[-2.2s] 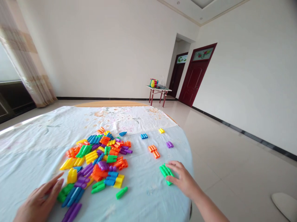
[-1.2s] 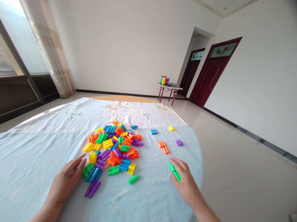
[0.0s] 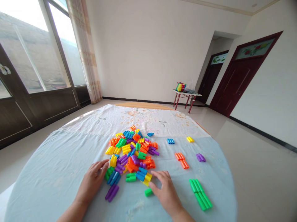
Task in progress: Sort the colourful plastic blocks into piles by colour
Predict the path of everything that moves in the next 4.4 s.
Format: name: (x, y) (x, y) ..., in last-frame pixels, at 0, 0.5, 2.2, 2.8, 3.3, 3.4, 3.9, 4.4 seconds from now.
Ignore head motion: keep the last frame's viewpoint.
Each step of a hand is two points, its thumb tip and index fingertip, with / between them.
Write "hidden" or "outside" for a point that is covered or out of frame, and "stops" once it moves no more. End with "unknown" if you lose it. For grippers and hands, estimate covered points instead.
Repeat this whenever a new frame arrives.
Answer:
yellow plastic block: (148, 179) (149, 180) (167, 153) (193, 143) (191, 140) (194, 143) stops
orange plastic block: (148, 161) (148, 161) (148, 161) (148, 161) (148, 161) (148, 161) (148, 161) (155, 164)
right hand: (152, 183)/(151, 173) (149, 189)/(151, 177) (167, 160)/(167, 149) (194, 145)/(196, 144) (186, 141)/(188, 136) (174, 142)/(173, 137) (151, 171)/(152, 157) (156, 171)/(154, 158)

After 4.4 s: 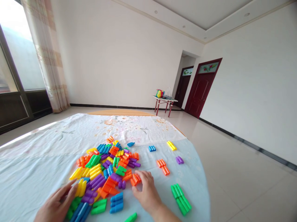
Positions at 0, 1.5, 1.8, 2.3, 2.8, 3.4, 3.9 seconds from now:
blue plastic block: (116, 202) (116, 202) (116, 202) (116, 202) (116, 202) (116, 203) (139, 182)
orange plastic block: (135, 179) (164, 170) (159, 171) (160, 173) stops
right hand: (136, 188)/(135, 173) (162, 174)/(163, 168) (159, 176)/(159, 170) (158, 178)/(160, 172) (149, 177)/(146, 171) (119, 211)/(119, 192) (143, 187)/(141, 184)

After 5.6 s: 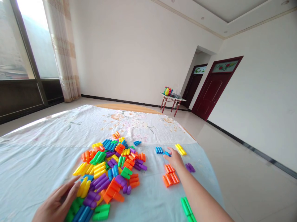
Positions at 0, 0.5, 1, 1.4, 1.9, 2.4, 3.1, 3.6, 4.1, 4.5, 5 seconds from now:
blue plastic block: (167, 154) (162, 152) (161, 152) stops
orange plastic block: (142, 157) (142, 157) (142, 157) (142, 157) (143, 158) (142, 179) (150, 198) (172, 183) (185, 176) (182, 177) (180, 180)
left hand: (78, 188)/(80, 180) (78, 187)/(81, 180) (79, 187)/(81, 181) (79, 187)/(81, 180) (79, 186)/(81, 179) (80, 185)/(80, 178) (80, 182)/(81, 178) unknown
right hand: (165, 155)/(167, 148) (162, 156)/(162, 148) (160, 156)/(161, 148) (152, 149)/(153, 142) (146, 163)/(138, 154) (148, 187)/(142, 166) (143, 209)/(149, 186) (173, 190)/(170, 170) (183, 180)/(183, 167) (182, 183)/(180, 169) (184, 179)/(180, 168)

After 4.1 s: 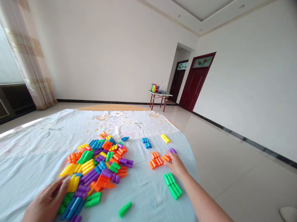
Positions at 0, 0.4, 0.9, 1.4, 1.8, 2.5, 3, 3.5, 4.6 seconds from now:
purple plastic block: (130, 163) (130, 163) (130, 163) (130, 163) (130, 163) (130, 163) (130, 165) (130, 168) (123, 182)
purple plastic block: (123, 162) (123, 162) (123, 162) (123, 162) (123, 162) (123, 162) (123, 163) (124, 165) (115, 184)
left hand: (68, 182)/(69, 180) (68, 182)/(69, 180) (69, 182)/(70, 180) (70, 183)/(70, 179) (70, 183)/(72, 181) (70, 183)/(74, 179) (70, 184)/(73, 179) (71, 183)/(74, 179) (116, 192)/(122, 175)
right hand: (166, 163)/(166, 152) (166, 165)/(164, 155) (166, 161)/(162, 153) (133, 179)/(126, 174) (133, 181)/(124, 178) (133, 175)/(127, 169) (130, 168)/(128, 156) (129, 172)/(127, 162) (124, 187)/(119, 179)

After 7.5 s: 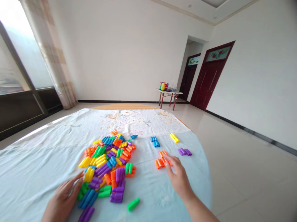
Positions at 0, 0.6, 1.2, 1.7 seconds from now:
left hand: (83, 181)/(85, 175) (80, 184)/(84, 175) (118, 176)/(117, 174) (110, 167)/(109, 170)
right hand: (168, 165)/(163, 157) (146, 189)/(137, 183) (147, 190)/(137, 185) (146, 190)/(136, 186)

